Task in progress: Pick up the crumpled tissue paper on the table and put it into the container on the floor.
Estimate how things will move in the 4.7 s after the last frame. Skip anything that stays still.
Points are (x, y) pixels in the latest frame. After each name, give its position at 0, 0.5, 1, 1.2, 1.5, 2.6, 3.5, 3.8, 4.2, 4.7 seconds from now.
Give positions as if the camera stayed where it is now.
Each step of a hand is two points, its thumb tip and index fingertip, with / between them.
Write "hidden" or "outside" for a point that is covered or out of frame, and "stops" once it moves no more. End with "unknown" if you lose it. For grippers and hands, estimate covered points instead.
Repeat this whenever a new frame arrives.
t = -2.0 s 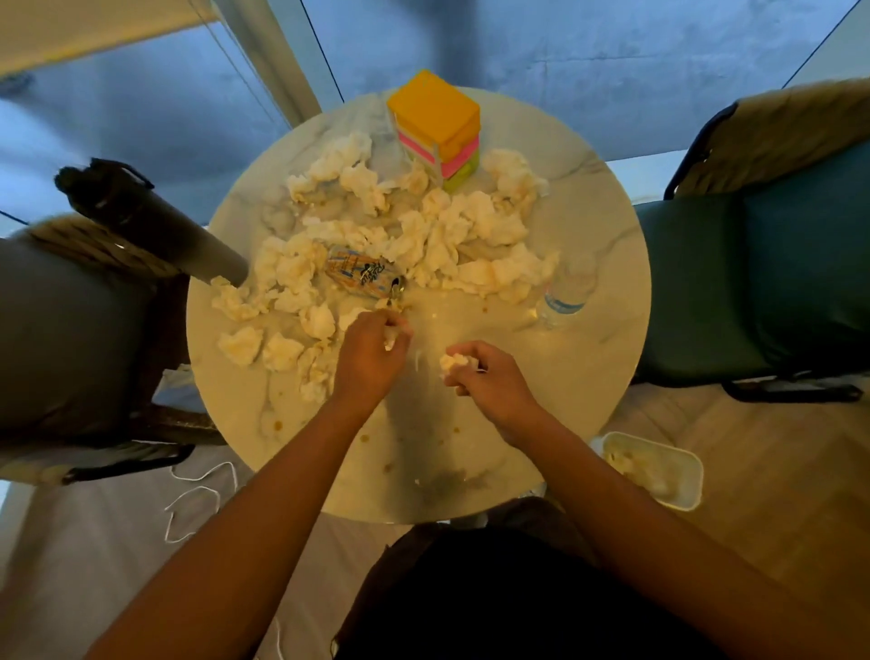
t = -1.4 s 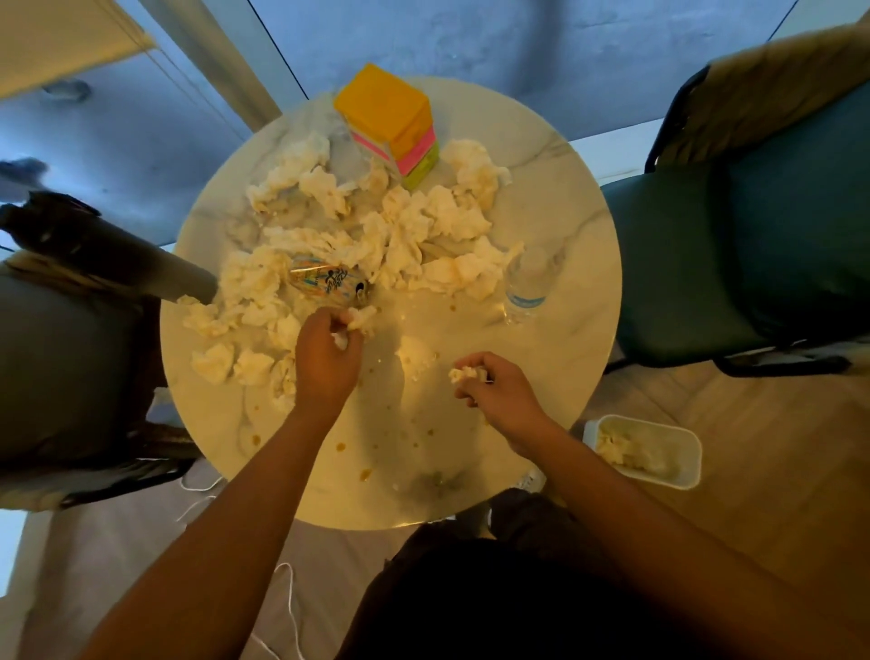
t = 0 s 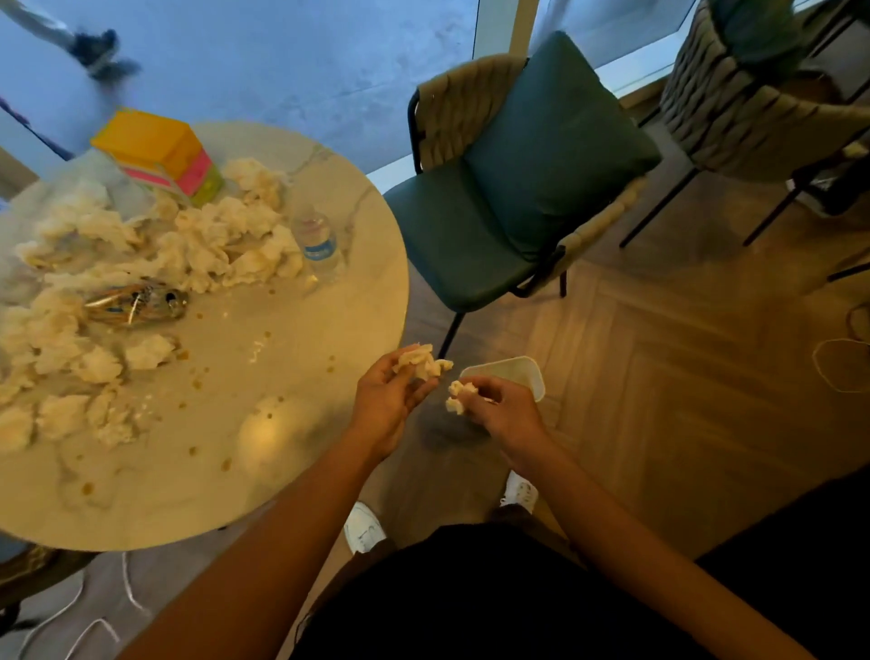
small crumpled white tissue: (459, 396) (534, 379) (502, 383) (501, 386) hidden hidden hidden hidden hidden hidden
stained crumpled tissue: (426, 362) (490, 377) (485, 384) (491, 386) hidden hidden hidden hidden hidden hidden
stained crumpled tissue: (113, 422) (113, 422) (113, 422) (113, 422) (113, 422) (113, 422) (112, 427) (109, 434) (131, 415) (156, 403)
left hand: (416, 365)/(423, 352) (494, 381)/(488, 375) (491, 388)/(481, 383) (489, 389)/(484, 388) (497, 376)/(494, 376) (296, 423)/(298, 414) (120, 431)/(101, 429) (104, 430)/(89, 434) (108, 431)/(102, 422) (95, 426)/(86, 436)
right hand: (461, 387)/(459, 380) (532, 376)/(534, 373) (510, 380)/(506, 383) (512, 384)/(509, 383) (529, 367)/(525, 364) (371, 394)/(363, 395) (212, 390)/(203, 390) (171, 383)/(166, 386) (120, 417)/(118, 413) (141, 400)/(146, 404)

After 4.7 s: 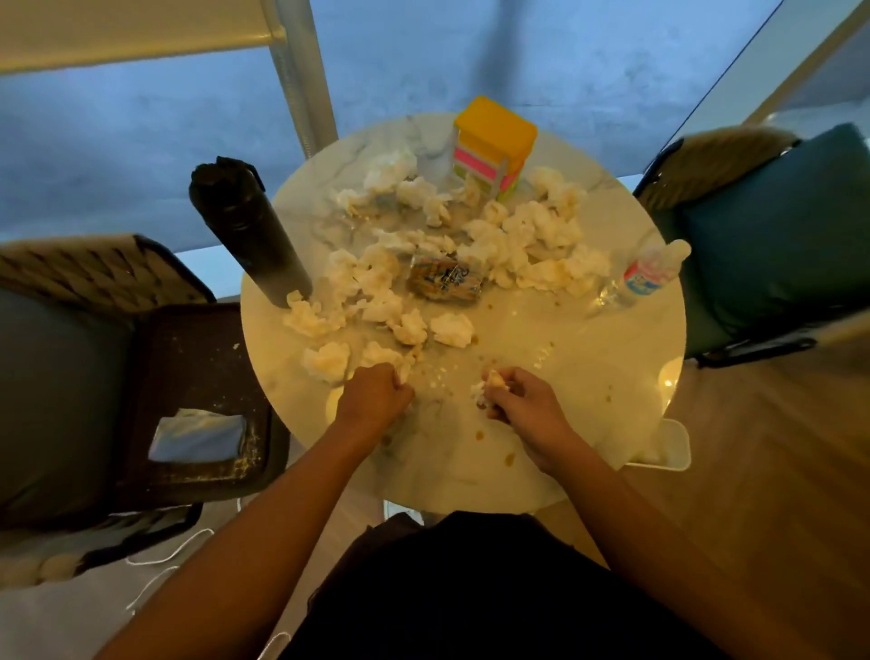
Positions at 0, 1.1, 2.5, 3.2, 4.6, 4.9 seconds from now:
stained crumpled tissue: (489, 386) (630, 427) (673, 440) hidden hidden hidden
small tissue scrap: (405, 367) (589, 421) (659, 439) hidden hidden hidden
crumpled white tissue ball: (453, 329) (453, 329) (453, 329) (453, 329) (461, 330) (490, 327)
left hand: (408, 385)/(396, 391) (598, 434)/(607, 415) (654, 438)/(653, 433) (746, 422)/(752, 416) (463, 348)/(460, 323) (491, 333)/(483, 322)
right hand: (487, 381)/(483, 385) (628, 431)/(625, 421) (686, 449)/(685, 442) (814, 450)/(803, 442) (533, 377)/(525, 357) (511, 349)/(503, 307)

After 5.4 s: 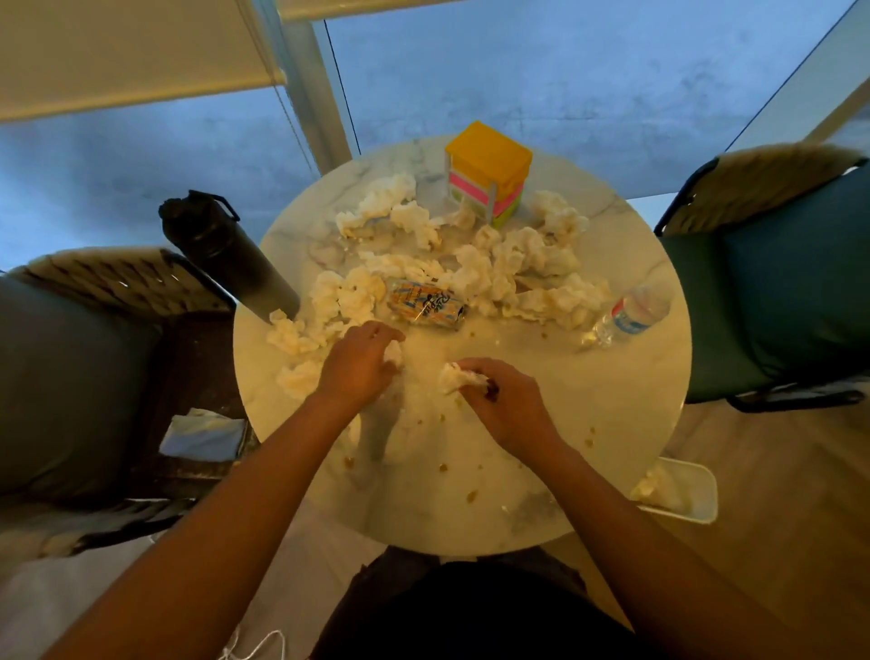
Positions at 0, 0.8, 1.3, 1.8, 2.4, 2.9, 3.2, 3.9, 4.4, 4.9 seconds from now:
crumpled white tissue ball: (458, 377) (487, 443) (597, 516) (800, 577) (764, 540) (704, 497) (704, 497) hidden hidden hidden
stained crumpled tissue ball: (390, 352) (444, 411) (556, 483) (754, 556) (708, 513) (695, 493) (695, 493) hidden hidden hidden
left hand: (395, 366)/(401, 340) (434, 414)/(442, 395) (565, 508)/(564, 465) (767, 559)/(756, 536) (705, 513)/(704, 502) (663, 489)/(658, 477) (689, 490)/(689, 485) (663, 542)/(671, 534) (441, 469)/(448, 465) (364, 402)/(371, 384)
right hand: (467, 386)/(459, 365) (473, 435)/(478, 432) (601, 502)/(592, 488) (797, 576)/(795, 565) (768, 538)/(769, 537) (708, 502)/(704, 496) (745, 514)/(735, 509) (737, 572)/(726, 562) (542, 498)/(535, 491) (463, 424)/(456, 418)

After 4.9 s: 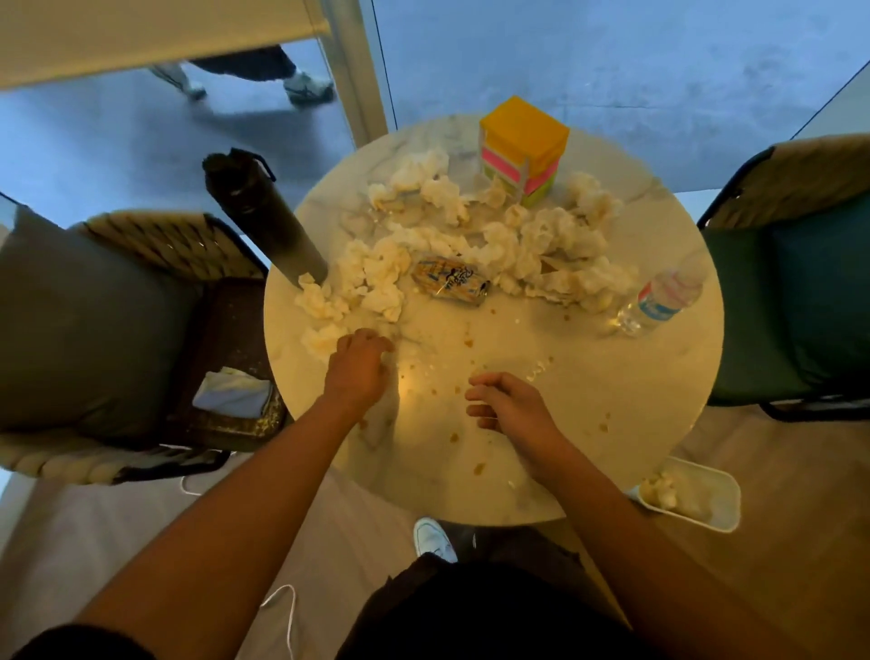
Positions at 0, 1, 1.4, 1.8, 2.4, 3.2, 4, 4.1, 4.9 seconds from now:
crumpled white tissue wad: (370, 337) (386, 351) (392, 357) (430, 402) (543, 507) (750, 582) (746, 510) (720, 503) hidden
crumpled white tissue wad: (321, 342) (352, 348) (336, 343) (374, 362) (502, 449) (691, 528) (685, 486) (675, 483) hidden
left hand: (381, 366)/(390, 349) (351, 344)/(356, 330) (323, 348)/(331, 336) (359, 362)/(355, 347) (496, 466)/(500, 460) (728, 552)/(714, 541) (709, 493)/(697, 487) (691, 488)/(681, 483) (733, 480)/(735, 470)
right hand: (474, 391)/(468, 385) (388, 367)/(400, 359) (393, 373)/(402, 369) (424, 411)/(436, 418) (539, 497)/(541, 487) (749, 573)/(759, 566) (742, 509)/(752, 507) (722, 501)/(723, 498) (788, 510)/(785, 502)

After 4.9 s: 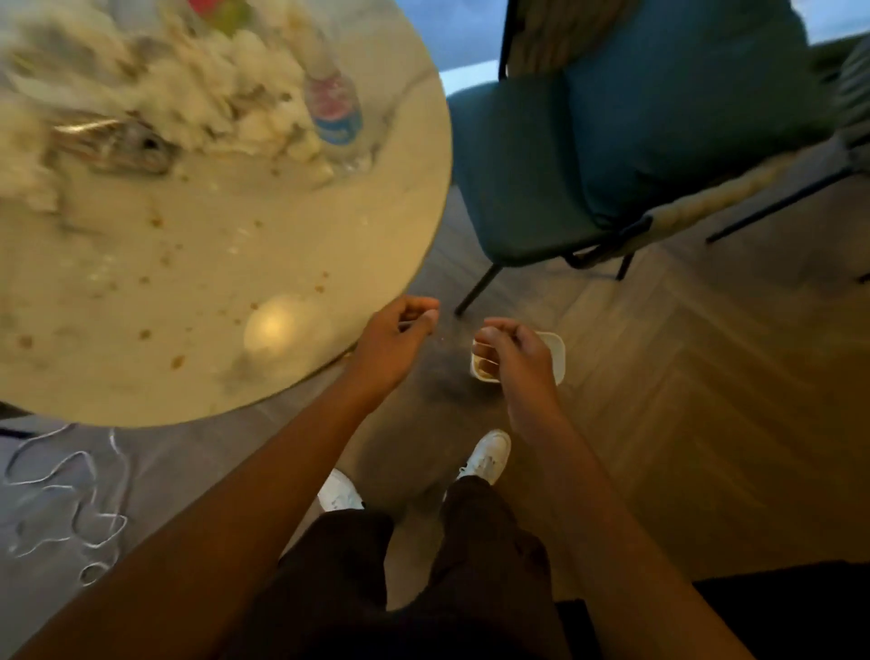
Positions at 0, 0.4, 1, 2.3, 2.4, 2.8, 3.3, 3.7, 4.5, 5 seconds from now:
twisted white tissue: (160, 93) (160, 93) (160, 93) (7, 85) (16, 107) (55, 184) (186, 231) (362, 287) (505, 342) (498, 351)
pointed crumpled white tissue: (197, 109) (197, 109) (197, 109) (139, 105) (136, 132) (128, 179) (241, 250) (432, 296) (559, 360) (527, 351)
left hand: (431, 314)/(438, 303) (161, 321)/(174, 313) (141, 231)/(154, 228) outside outside outside/(17, 151) (170, 239)/(178, 214) (370, 300)/(374, 275) (513, 347)/(497, 342) (497, 364)/(501, 351)
right hand: (489, 332)/(485, 324) (259, 347)/(256, 337) (220, 229)/(212, 221) (136, 102)/(125, 80) (123, 122)/(88, 111) (88, 187)/(98, 186) (244, 262)/(245, 246) (455, 318)/(442, 301) (558, 365)/(562, 354) (527, 366)/(523, 356)

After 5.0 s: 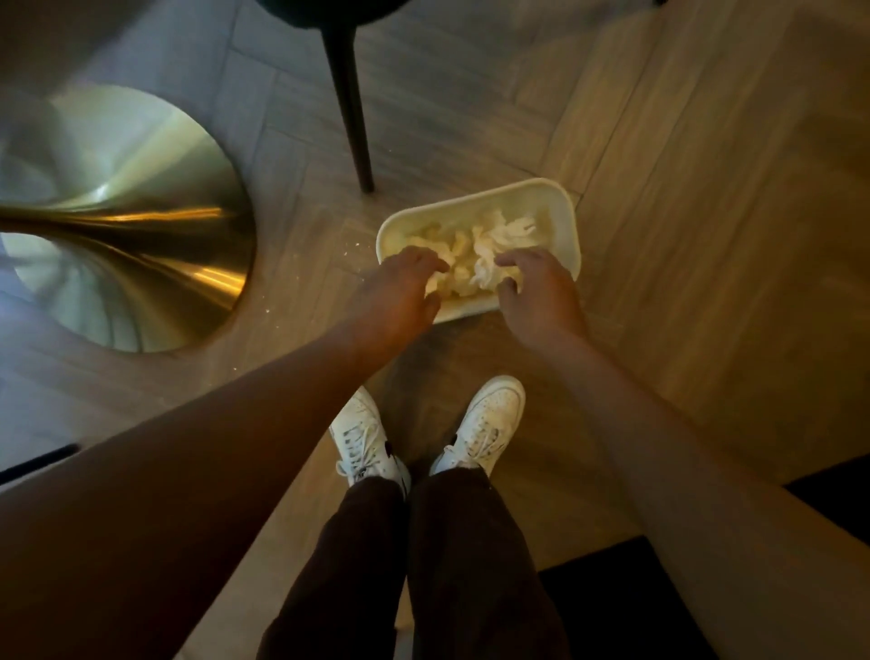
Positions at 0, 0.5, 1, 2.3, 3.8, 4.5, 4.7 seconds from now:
left hand: (442, 296)/(446, 262) (452, 277)/(458, 274) (454, 300)/(467, 278) unknown
right hand: (506, 278)/(497, 257) (480, 261)/(473, 261) (520, 252)/(498, 240) unknown

